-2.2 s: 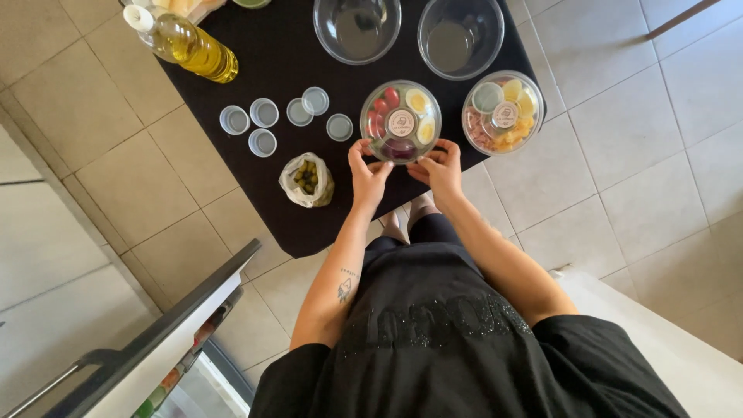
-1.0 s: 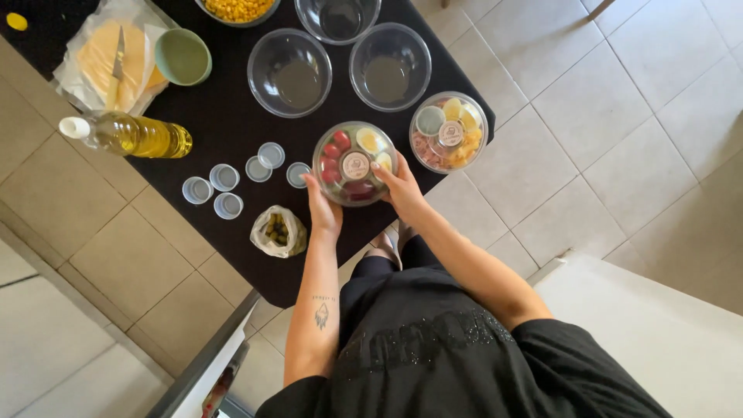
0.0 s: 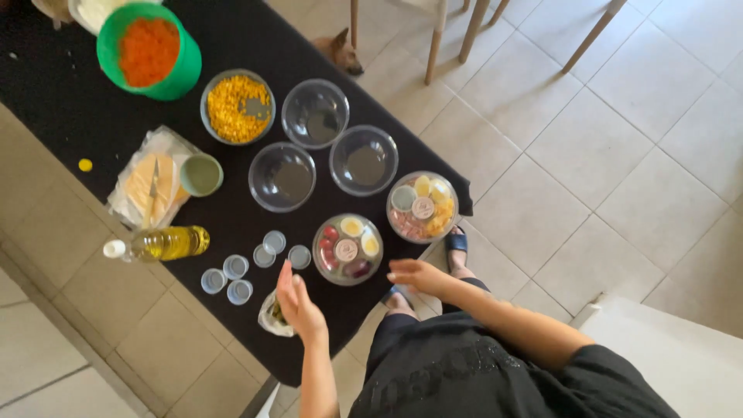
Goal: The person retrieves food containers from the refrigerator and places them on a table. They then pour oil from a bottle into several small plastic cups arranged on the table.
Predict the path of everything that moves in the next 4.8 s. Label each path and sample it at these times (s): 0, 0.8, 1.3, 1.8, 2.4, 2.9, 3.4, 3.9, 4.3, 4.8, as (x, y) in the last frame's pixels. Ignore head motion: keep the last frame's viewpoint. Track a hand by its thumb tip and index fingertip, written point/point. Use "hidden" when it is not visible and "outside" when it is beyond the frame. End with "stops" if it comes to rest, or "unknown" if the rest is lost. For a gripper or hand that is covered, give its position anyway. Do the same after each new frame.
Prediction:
left hand: (296, 273)/(287, 262) (571, 15)/(575, 24) outside outside outside outside outside (584, 33)/(561, 55) (693, 3)/(667, 22) (660, 97)/(656, 95)
right hand: (390, 270)/(394, 260) (632, 8)/(629, 9) outside outside outside outside outside outside (659, 25)/(619, 36) outside

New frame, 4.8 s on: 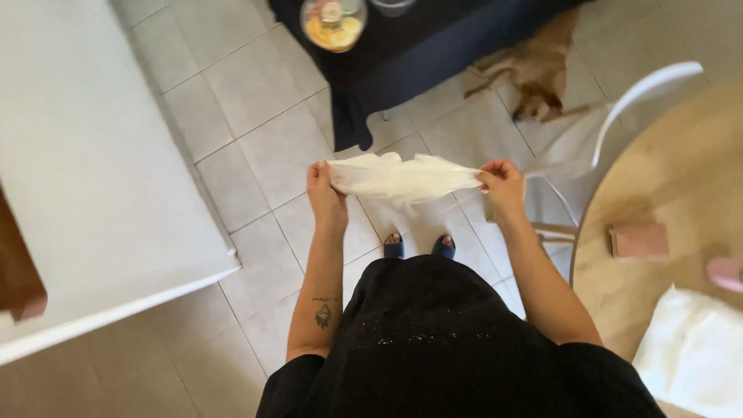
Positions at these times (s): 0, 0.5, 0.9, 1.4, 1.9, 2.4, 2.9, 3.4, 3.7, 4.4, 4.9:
lidded salad bowl with ham, cheese and egg: (333, 19) (333, 19) (333, 19) (333, 19) (333, 19) (333, 19) (333, 19) (336, 12) (333, 35) (338, 27) outside
single white plastic bag: (404, 179) (612, 281) (682, 382) (729, 376) outside hidden hidden hidden hidden hidden hidden
left hand: (333, 162)/(337, 165) (557, 226)/(590, 219) (657, 310)/(650, 306) (700, 333)/(677, 315) (592, 237)/(585, 219) (294, 224)/(296, 223) (280, 19)/(286, 27) outside outside outside outside
right hand: (469, 180)/(478, 168) (614, 331)/(624, 315) outside (733, 416)/outside outside (391, 146)/(401, 125) (335, 33)/(354, 45) (320, 11)/(353, 18) (328, 22)/(338, 21) (329, 17)/(343, 14) outside

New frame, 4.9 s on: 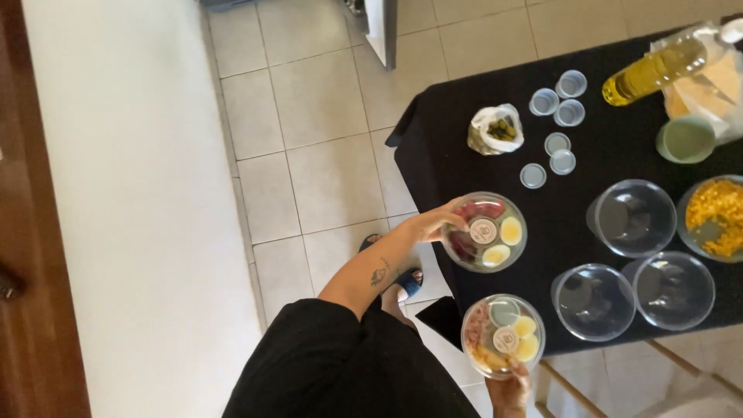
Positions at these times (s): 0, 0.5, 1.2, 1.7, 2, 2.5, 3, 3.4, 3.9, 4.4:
lidded salad bowl with tomatoes, beets and egg: (483, 231) (255, 145) outside outside outside outside outside outside outside outside
lidded salad bowl with ham, cheese and egg: (503, 337) (370, 199) outside outside outside outside outside outside outside hidden
left hand: (465, 230)/(476, 200) (228, 151)/(244, 136) outside outside outside outside outside outside outside outside
right hand: (512, 362)/(517, 317) (375, 212)/(369, 195) outside outside outside outside outside outside outside outside

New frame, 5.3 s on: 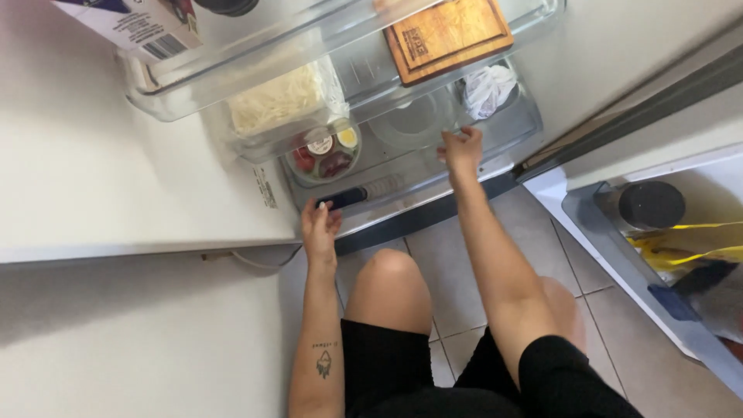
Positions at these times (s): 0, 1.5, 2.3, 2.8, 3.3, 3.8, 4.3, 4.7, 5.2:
dark gray refrigerator door: (662, 250) (662, 250) outside outside hidden hidden hidden hidden hidden

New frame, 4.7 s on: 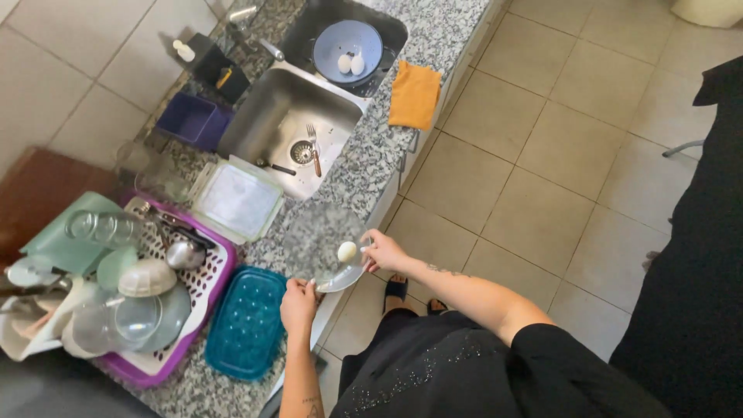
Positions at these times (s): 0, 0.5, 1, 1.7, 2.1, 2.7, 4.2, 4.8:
clear glass plate with a boiled egg: (326, 246) (330, 232) hidden hidden hidden hidden hidden hidden
left hand: (312, 283)/(305, 289) (382, 252)/(373, 245) (548, 324)/(578, 315) outside outside outside (719, 395)/(723, 399) (721, 395)/(724, 399)
right hand: (363, 249)/(361, 242) (386, 224)/(386, 227) (597, 400)/(601, 396) outside outside outside outside outside

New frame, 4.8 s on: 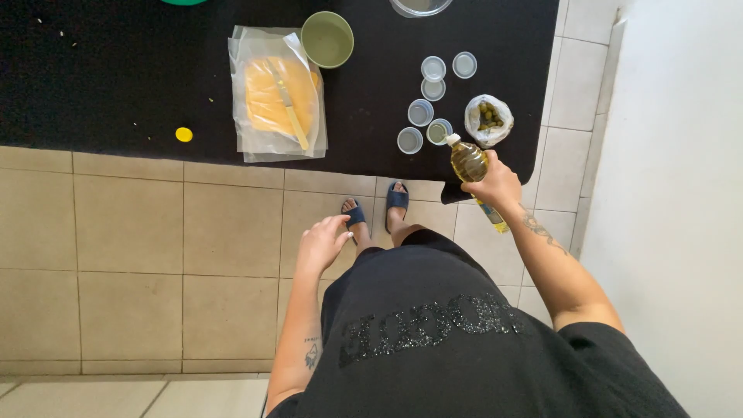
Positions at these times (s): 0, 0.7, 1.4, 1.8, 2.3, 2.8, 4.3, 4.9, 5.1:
plastic bottle of yellow oil: (477, 179) (471, 179) (460, 167) (455, 167) (455, 167) (455, 163) (454, 160) (455, 156) (448, 172)
right hand: (457, 184)/(483, 158) (452, 183)/(477, 156) (442, 172)/(466, 141) (438, 168)/(464, 142) (439, 168)/(465, 141) (438, 166)/(464, 136) (436, 159)/(462, 129) (438, 159)/(465, 123) (432, 179)/(453, 143)

